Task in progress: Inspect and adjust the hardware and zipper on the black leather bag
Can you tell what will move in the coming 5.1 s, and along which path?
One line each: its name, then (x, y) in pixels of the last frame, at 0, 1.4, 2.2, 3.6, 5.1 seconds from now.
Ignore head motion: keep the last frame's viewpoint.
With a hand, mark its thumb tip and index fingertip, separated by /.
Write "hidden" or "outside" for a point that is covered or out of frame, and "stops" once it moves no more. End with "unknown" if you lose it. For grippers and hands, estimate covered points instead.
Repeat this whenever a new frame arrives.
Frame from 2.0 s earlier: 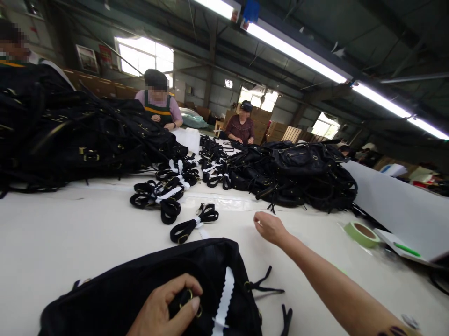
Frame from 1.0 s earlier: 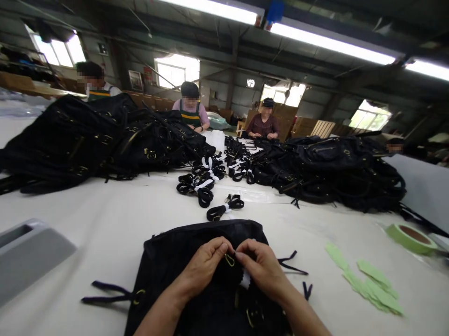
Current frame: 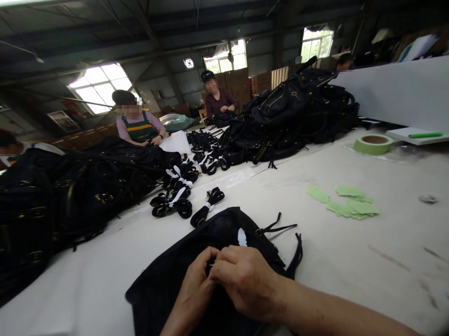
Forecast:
black leather bag: (203, 275) (203, 275) (203, 275) (217, 278) outside
left hand: (221, 267)/(222, 267) (211, 259)/(211, 253) (188, 254)/(183, 251) outside (141, 311)/(155, 330)
right hand: (220, 275)/(214, 282) (219, 259)/(216, 256) (228, 243)/(231, 243) unknown

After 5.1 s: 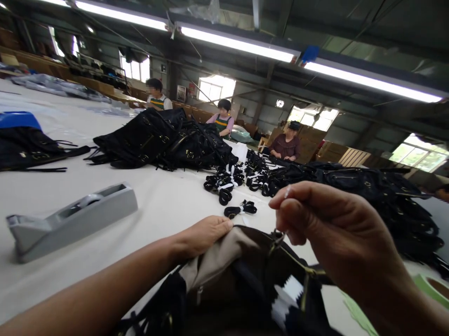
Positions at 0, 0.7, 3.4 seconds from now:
black leather bag: (232, 285) (228, 276) (228, 296)
black strap bundle with white wrap: (284, 299) (184, 274) hidden
left hand: (240, 222)/(229, 237) (186, 245)/(191, 242) unknown
right hand: (281, 203)/(274, 211) (187, 247)/(185, 254) (213, 264)/(209, 276)

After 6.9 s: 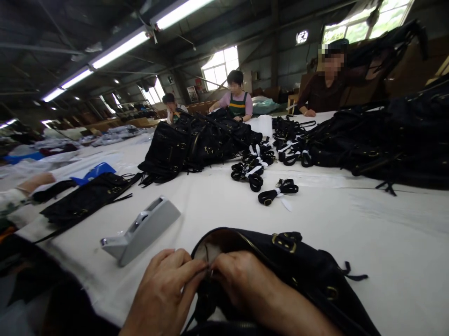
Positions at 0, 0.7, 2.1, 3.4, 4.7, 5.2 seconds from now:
black leather bag: (277, 280) (269, 253) (269, 253) (266, 267) (264, 260) (265, 259)
black strap bundle with white wrap: (207, 306) (242, 304) hidden (267, 304) hidden hidden
left hand: (202, 271)/(209, 267) (204, 258)/(216, 266) (210, 273)/(216, 281) unknown
right hand: (222, 277)/(218, 283) (232, 262)/(236, 260) (216, 269)/(219, 268) (294, 260)/(281, 274) outside outside

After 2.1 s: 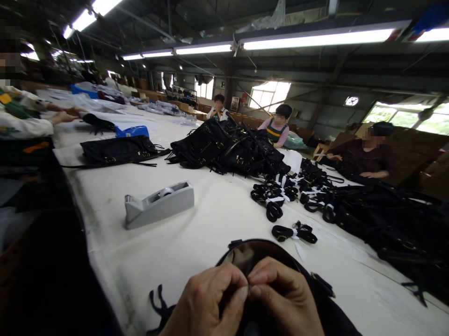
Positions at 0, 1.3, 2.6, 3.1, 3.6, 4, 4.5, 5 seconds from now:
black leather bag: (270, 285) (268, 309) (264, 299) (258, 298) (257, 296) (263, 296) stops
right hand: (252, 289)/(256, 290) (327, 323)/(309, 331) outside outside outside outside outside outside

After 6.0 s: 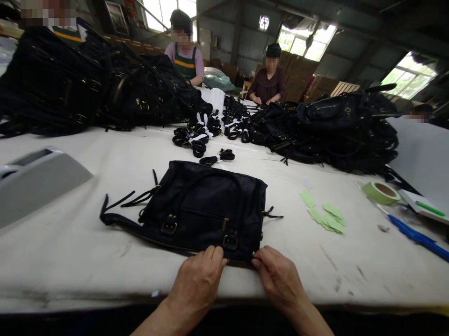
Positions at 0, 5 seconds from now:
black leather bag: (207, 210) (203, 224)
left hand: (221, 260)/(220, 268) (172, 236)/(175, 213)
right hand: (258, 258)/(256, 266) (182, 330)/outside

